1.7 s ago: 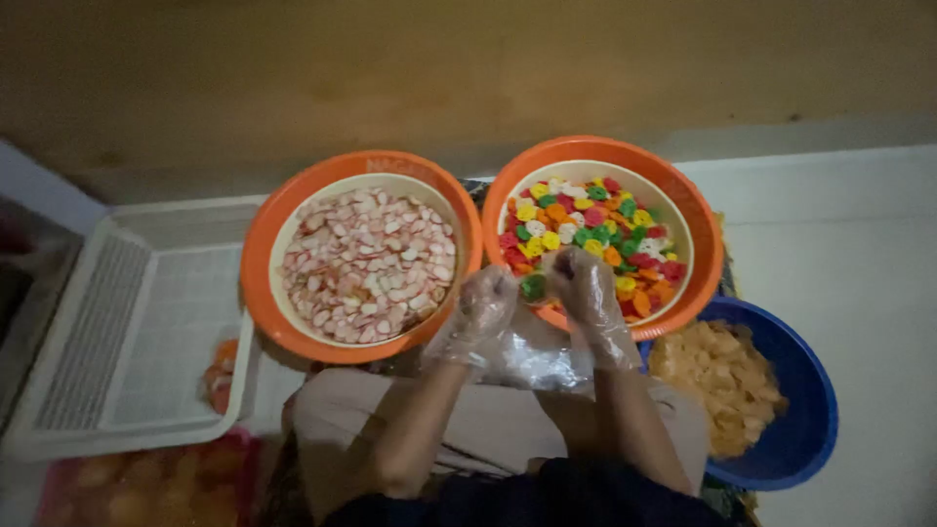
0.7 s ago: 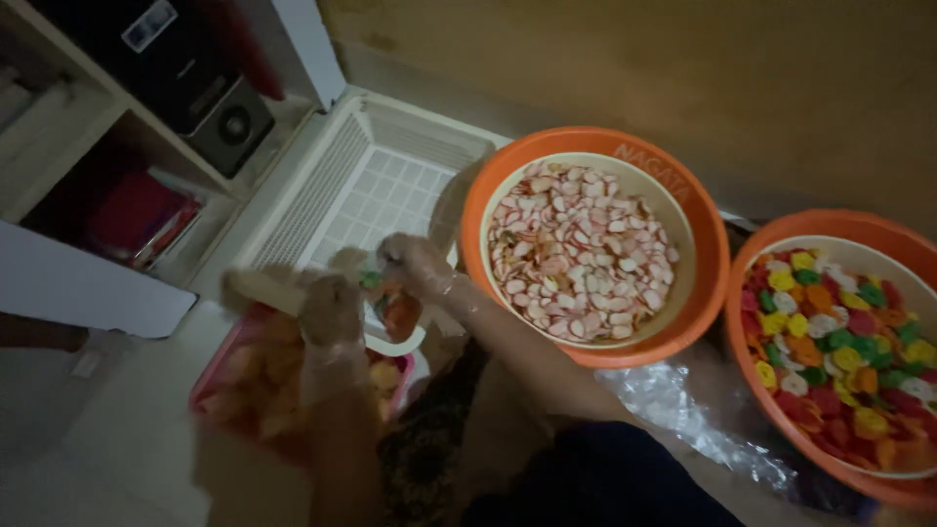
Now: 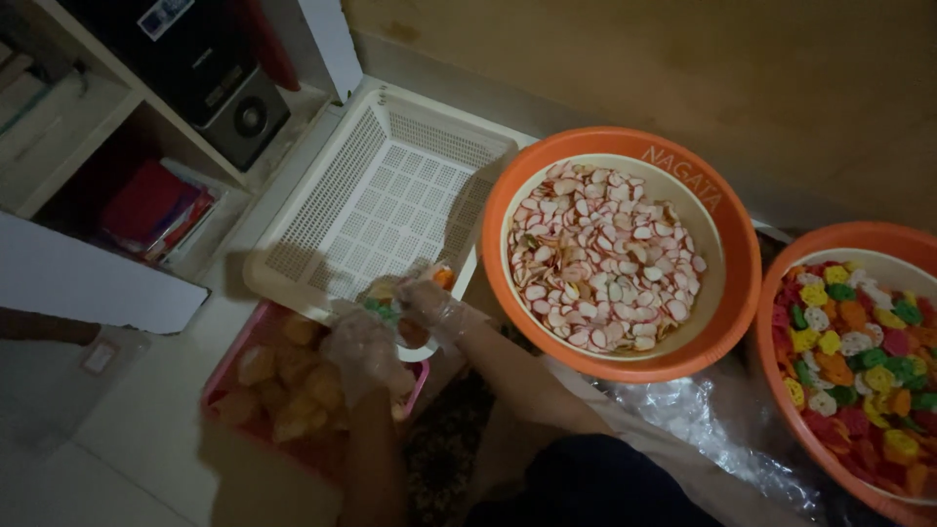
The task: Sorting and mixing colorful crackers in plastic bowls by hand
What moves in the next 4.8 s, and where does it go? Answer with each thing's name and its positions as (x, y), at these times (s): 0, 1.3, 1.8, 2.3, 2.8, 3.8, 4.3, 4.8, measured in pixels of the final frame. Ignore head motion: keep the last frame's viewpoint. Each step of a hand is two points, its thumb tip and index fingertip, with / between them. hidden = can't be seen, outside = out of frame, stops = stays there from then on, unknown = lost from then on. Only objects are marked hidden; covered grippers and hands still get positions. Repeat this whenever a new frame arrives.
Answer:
small clear plastic bag: hidden hidden (644, 381) (664, 392) (828, 423) (920, 444) (931, 451) (904, 440)
left hand: (354, 321)/(346, 329) (709, 378)/(703, 370) (637, 338)/(638, 338) (645, 347)/(639, 341) (720, 350)/(732, 353) (912, 417)/(879, 380) (934, 431)/outside (931, 429)/outside
right hand: (399, 294)/(407, 297) (788, 444)/(788, 426) (682, 375)/(693, 374) (701, 393)/(700, 385) outside outside (932, 441)/outside (881, 440)/(903, 443)

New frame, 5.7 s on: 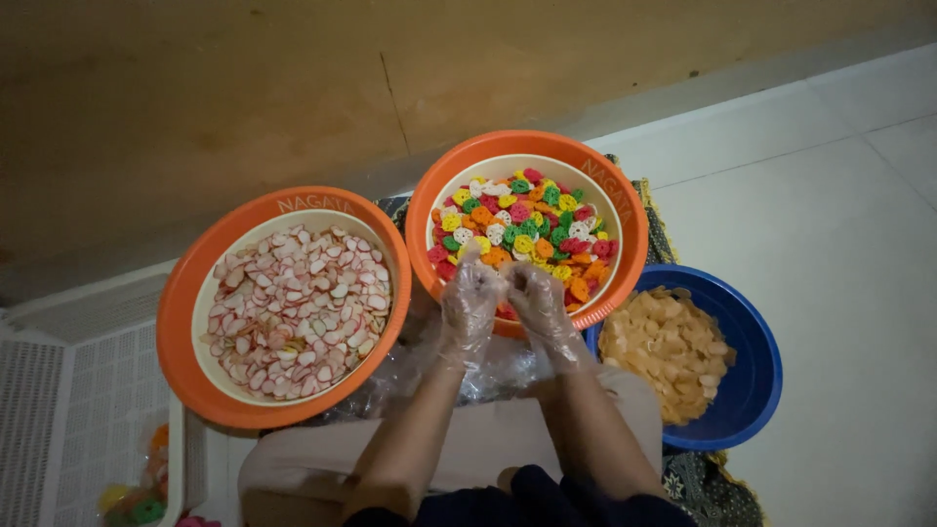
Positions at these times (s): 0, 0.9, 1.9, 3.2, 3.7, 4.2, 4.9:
left hand: (498, 264)/(491, 258) (504, 295)/(508, 291) (470, 280)/(459, 279) (503, 282)/(495, 273) (484, 284)/(488, 267) (497, 282)/(499, 270) (492, 277)/(498, 267)
right hand: (500, 280)/(509, 270) (517, 278)/(518, 267) (511, 286)/(520, 274) (503, 270)/(496, 261) (509, 318)/(522, 308) (502, 274)/(511, 259) (515, 286)/(523, 275)

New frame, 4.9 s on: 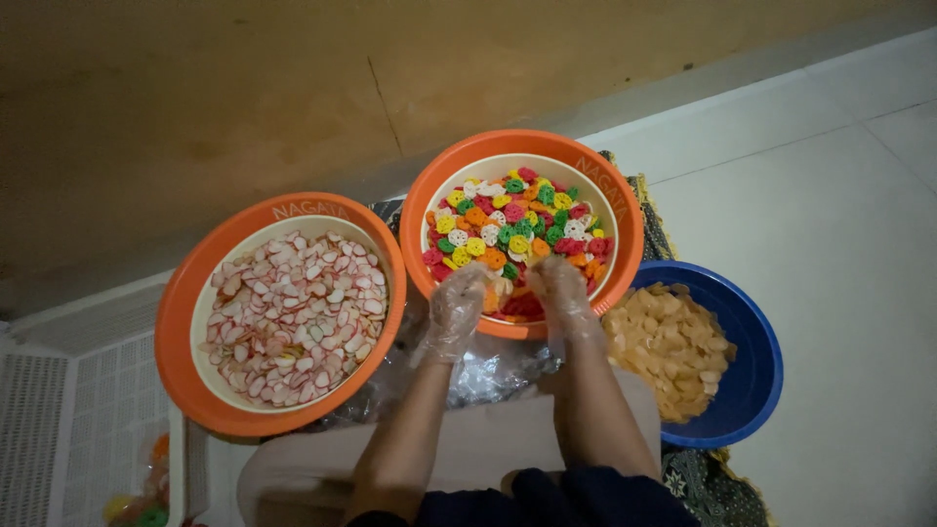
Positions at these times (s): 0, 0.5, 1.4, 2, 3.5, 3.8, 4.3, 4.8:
left hand: (486, 279)/(492, 269) (475, 280)/(478, 272) (506, 278)/(502, 276) (496, 278)/(491, 273) (477, 279)/(471, 269) (476, 282)/(467, 264) (476, 281)/(464, 267) (485, 283)/(471, 270)
right hand: (511, 287)/(519, 276) (534, 295)/(534, 304) (492, 288)/(506, 288) (510, 289)/(516, 287) (521, 285)/(523, 288) (507, 311)/(520, 305) (548, 282)/(551, 282) (500, 294)/(503, 291)

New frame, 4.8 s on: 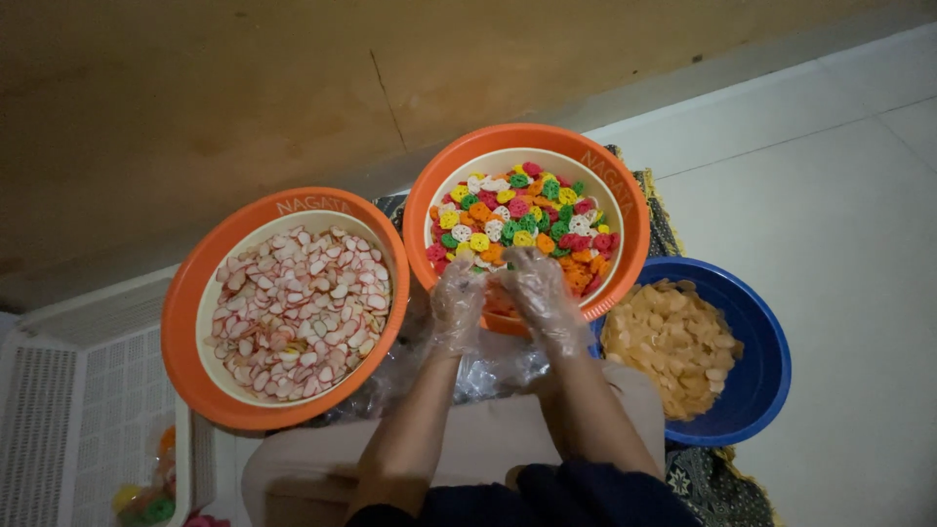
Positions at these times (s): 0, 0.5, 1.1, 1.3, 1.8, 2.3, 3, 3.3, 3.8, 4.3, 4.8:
left hand: (490, 277)/(476, 264) (486, 275)/(472, 264) (485, 273)/(472, 264) (482, 273)/(469, 261) (482, 278)/(475, 269) (475, 266)/(468, 264) (478, 273)/(470, 266) (478, 265)/(469, 259) (478, 276)/(477, 273) (478, 273)/(475, 263) (468, 271)/(464, 265)
right hand: (505, 288)/(508, 286) (501, 272)/(494, 271) (542, 297)/(541, 285) (540, 281)/(545, 275) (495, 288)/(495, 278) (527, 253)/(525, 251) (529, 293)/(534, 302) (524, 277)/(524, 267) (480, 278)/(484, 286) (509, 272)/(513, 268) (516, 322)/(518, 310)

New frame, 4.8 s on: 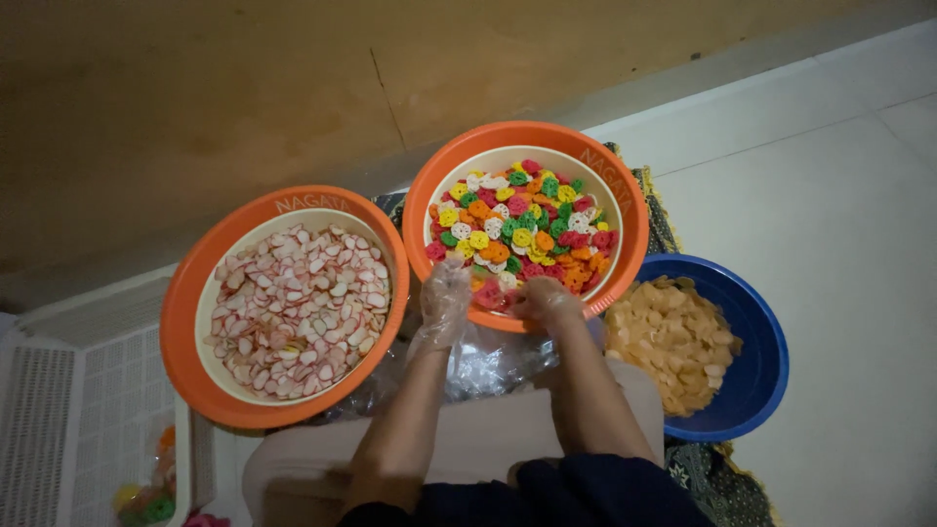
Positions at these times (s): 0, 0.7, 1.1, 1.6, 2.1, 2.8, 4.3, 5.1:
right hand: (516, 320)/(517, 308) (516, 325)/(521, 313) (517, 277)/(522, 279) (503, 292)/(501, 291) (507, 266)/(514, 258) (522, 309)/(523, 310) (504, 317)/(515, 301) (481, 297)/(491, 286)

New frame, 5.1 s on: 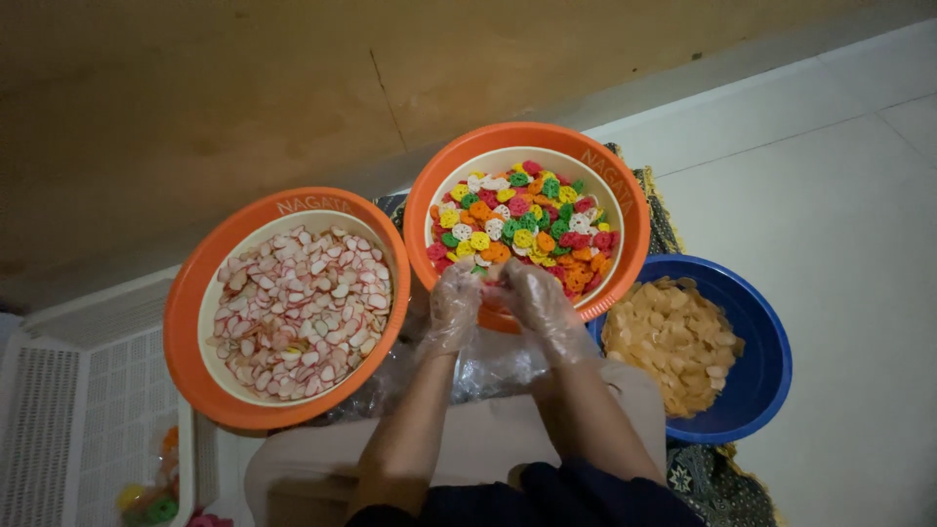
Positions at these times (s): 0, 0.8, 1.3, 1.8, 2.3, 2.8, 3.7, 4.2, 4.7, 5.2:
small clear plastic bag: (493, 294) (493, 293) (494, 294) (496, 297) (496, 302) (490, 310) (206, 395) (177, 409) (188, 415) hidden
left hand: (474, 275)/(472, 264) (471, 276)/(471, 263) (475, 277)/(473, 266) (478, 279)/(478, 268) (479, 280)/(479, 268) (465, 287)/(465, 277) (153, 405)/(162, 404) (117, 408)/(132, 412) (177, 402)/(188, 402) (174, 391)/(182, 391)
right hand: (483, 297)/(493, 286) (514, 279)/(521, 270) (520, 309)/(520, 299) (500, 268)/(507, 267) (501, 295)/(507, 293) (483, 298)/(496, 286) (205, 348)/(208, 341) (159, 377)/(173, 373) (150, 384)/(164, 381) (214, 351)/(206, 348)

